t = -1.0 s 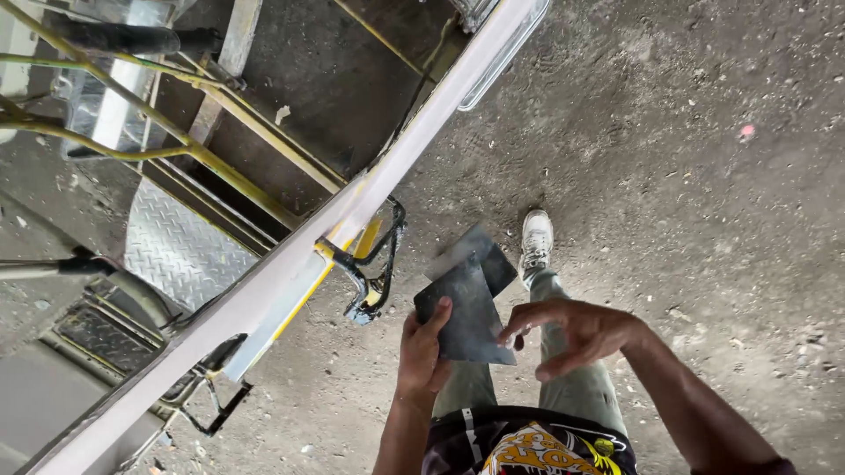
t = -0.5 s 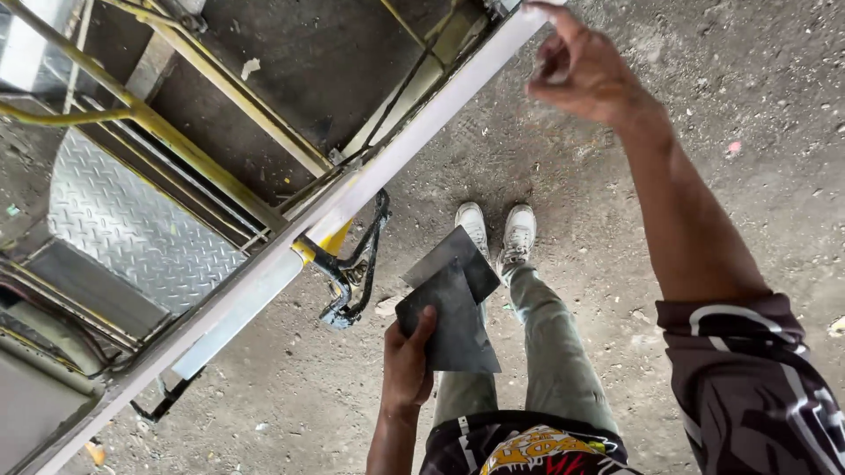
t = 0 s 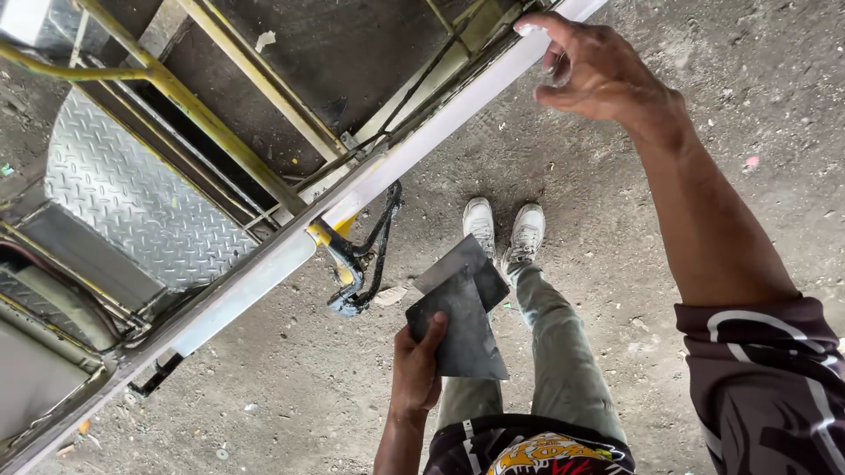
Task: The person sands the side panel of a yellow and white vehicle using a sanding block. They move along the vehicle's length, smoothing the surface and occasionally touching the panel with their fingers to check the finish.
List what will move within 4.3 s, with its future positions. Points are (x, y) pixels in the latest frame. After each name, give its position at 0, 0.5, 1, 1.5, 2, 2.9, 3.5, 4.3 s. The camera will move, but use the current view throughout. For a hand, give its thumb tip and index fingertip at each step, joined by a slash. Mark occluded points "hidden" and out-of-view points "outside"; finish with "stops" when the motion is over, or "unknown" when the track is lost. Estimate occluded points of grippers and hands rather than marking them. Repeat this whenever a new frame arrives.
left hand: (437, 317)/(449, 314) (429, 327)/(442, 325) (421, 333)/(434, 329) (427, 329)/(440, 326) (445, 309)/(454, 307) (469, 292)/(478, 293) (456, 306)/(465, 309) (445, 311)/(455, 311)
right hand: (538, 91)/(527, 22) (490, 133)/(471, 68) (448, 172)/(417, 115) (439, 180)/(393, 141) (526, 105)/(494, 61) (622, 31)/(649, 7) (502, 122)/(475, 74) (425, 144)/(406, 114)

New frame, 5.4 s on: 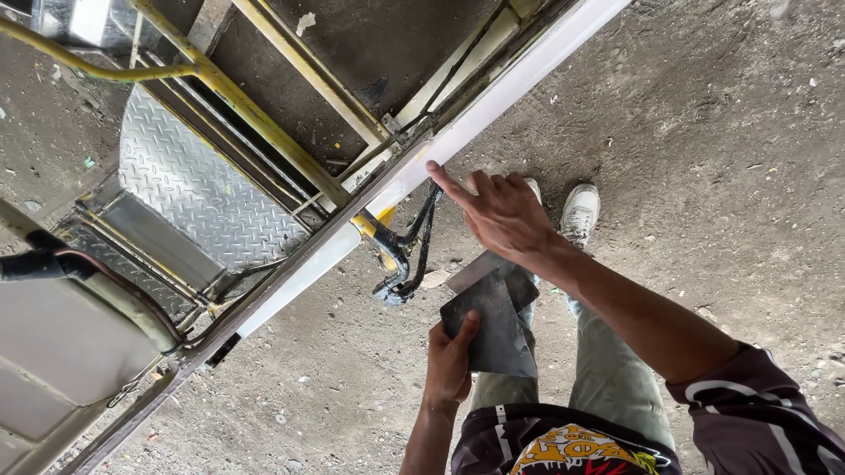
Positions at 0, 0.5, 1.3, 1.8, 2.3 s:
left hand: (473, 315)/(484, 316) (469, 315)/(480, 315) (495, 302)/(501, 304) (523, 290)/(526, 296) (555, 271)/(561, 278)
right hand: (466, 197)/(434, 166) (463, 174)/(436, 133) (621, 44)/outside unknown

